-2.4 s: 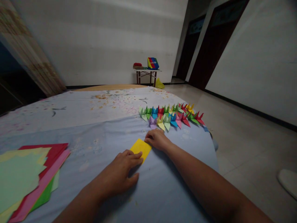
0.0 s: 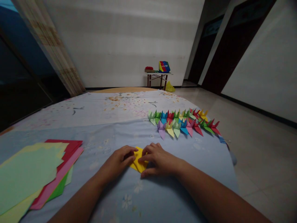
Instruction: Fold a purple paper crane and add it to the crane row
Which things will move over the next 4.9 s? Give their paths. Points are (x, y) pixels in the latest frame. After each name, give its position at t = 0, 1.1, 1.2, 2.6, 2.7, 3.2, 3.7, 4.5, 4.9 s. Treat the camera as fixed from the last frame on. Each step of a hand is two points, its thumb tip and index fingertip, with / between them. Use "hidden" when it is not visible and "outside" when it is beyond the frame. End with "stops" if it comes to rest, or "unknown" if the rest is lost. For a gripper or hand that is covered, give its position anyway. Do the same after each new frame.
folded yellow origami paper: (139, 160) (139, 159) (139, 159) (144, 157) stops
left hand: (135, 157)/(139, 152) (133, 158)/(135, 155) (134, 163)/(135, 161) (136, 180)/(143, 161) (135, 181)/(142, 161) (135, 182)/(146, 165) (135, 180)/(146, 165) (133, 180)/(147, 168) (132, 182)/(147, 170)
right hand: (142, 179)/(139, 164) (146, 179)/(138, 168) (146, 179)/(138, 168) (148, 161)/(145, 158) (148, 161)/(145, 158) (149, 162)/(145, 159) (144, 168)/(146, 158) (147, 165)/(145, 158) (147, 164)/(145, 158)

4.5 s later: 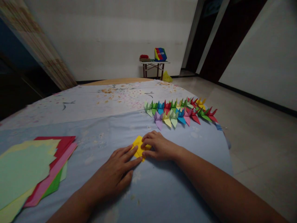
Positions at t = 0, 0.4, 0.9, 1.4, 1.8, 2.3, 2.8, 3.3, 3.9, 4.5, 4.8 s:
left hand: (130, 172)/(144, 159) (129, 174)/(144, 161) (128, 175)/(140, 155) (131, 171)/(140, 153) (131, 170)/(141, 153) (130, 168)/(139, 153) (133, 168)/(140, 152) (135, 167)/(141, 152) (136, 171)/(145, 154) (134, 171)/(144, 155) (134, 170)/(143, 155)
right hand: (143, 156)/(142, 149) (144, 155)/(142, 149) (145, 153)/(142, 149) (144, 154)/(140, 144) (143, 154)/(137, 149) (143, 154)/(137, 149) (143, 153)/(137, 148) (141, 151)/(137, 147) (143, 141)/(140, 136) (146, 137)/(143, 135) (145, 143)/(145, 140)

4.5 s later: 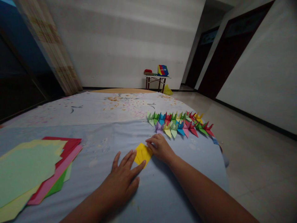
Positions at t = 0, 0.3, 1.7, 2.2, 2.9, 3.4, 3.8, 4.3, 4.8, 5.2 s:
folded yellow origami paper: (143, 155) (142, 155) (144, 148) (143, 156) (142, 162) (141, 164) stops
left hand: (135, 178)/(145, 163) (134, 177)/(145, 162) (137, 151)/(137, 142) (141, 150)/(142, 150) (140, 153)/(139, 156) (139, 154)/(139, 156) (138, 155)/(138, 157) (137, 156)/(138, 157) (137, 158)/(140, 159) (137, 161)/(138, 163)
right hand: (148, 145)/(145, 143) (146, 151)/(146, 148) (147, 143)/(148, 140) (147, 151)/(147, 149) (144, 154)/(147, 153) (143, 156)/(144, 153) (145, 156)/(144, 154) (147, 156)/(144, 155) (147, 157)/(143, 159) (146, 160)/(145, 162)

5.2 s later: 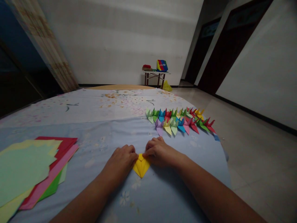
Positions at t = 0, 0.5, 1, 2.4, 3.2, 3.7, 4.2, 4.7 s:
folded yellow origami paper: (141, 164) (141, 165) (142, 165) (142, 151) (142, 149) (141, 149) (140, 148) (140, 151)
left hand: (136, 160)/(138, 162) (136, 163)/(143, 158) (134, 164)/(137, 162) (137, 150)/(137, 150) (141, 155)/(141, 141) (140, 154)/(137, 138) (140, 146)/(141, 136) (140, 145)/(142, 141)
right hand: (146, 159)/(144, 160) (146, 159)/(143, 158) (149, 159)/(148, 160) (149, 144)/(147, 145) (148, 142)/(148, 145) (144, 144)/(145, 146) (143, 151)/(139, 146) (145, 146)/(143, 142)

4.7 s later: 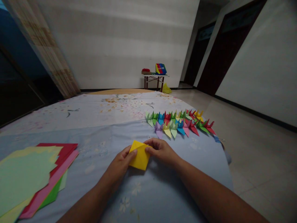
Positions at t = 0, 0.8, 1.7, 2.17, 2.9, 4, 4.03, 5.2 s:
folded yellow origami paper: (139, 155) (136, 160) (136, 168) (137, 168) stops
left hand: (139, 149)/(142, 145) (138, 152)/(138, 146) (135, 161)/(138, 156) (137, 171)/(140, 161) (137, 176)/(141, 166) (142, 175)/(142, 174) (143, 175)/(142, 174) (143, 178)/(141, 173)
right hand: (145, 149)/(143, 146) (149, 157)/(141, 149) (146, 166)/(141, 167) (146, 162)/(143, 162) (141, 164)/(141, 161) (145, 161)/(145, 159) stops

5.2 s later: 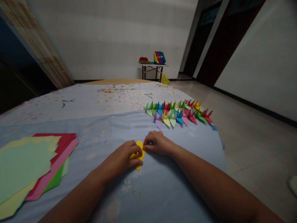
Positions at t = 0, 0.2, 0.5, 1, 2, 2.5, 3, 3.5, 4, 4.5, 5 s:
left hand: (143, 163)/(141, 159) (143, 163)/(141, 159) (141, 165)/(139, 164) (143, 162)/(141, 160) (138, 171)/(144, 161) (139, 173)/(144, 161) (138, 173)/(145, 162) (137, 187)/(144, 171) (137, 193)/(145, 170) (137, 189)/(144, 169) (138, 186)/(144, 169)
right hand: (144, 149)/(144, 147) (144, 149)/(144, 147) (144, 149)/(144, 147) (144, 149)/(144, 147) (144, 149)/(144, 147) (144, 148)/(147, 139) (142, 152)/(144, 142) (142, 151)/(141, 147) (141, 150)/(143, 148) (142, 150)/(143, 147) (138, 162)/(139, 141)

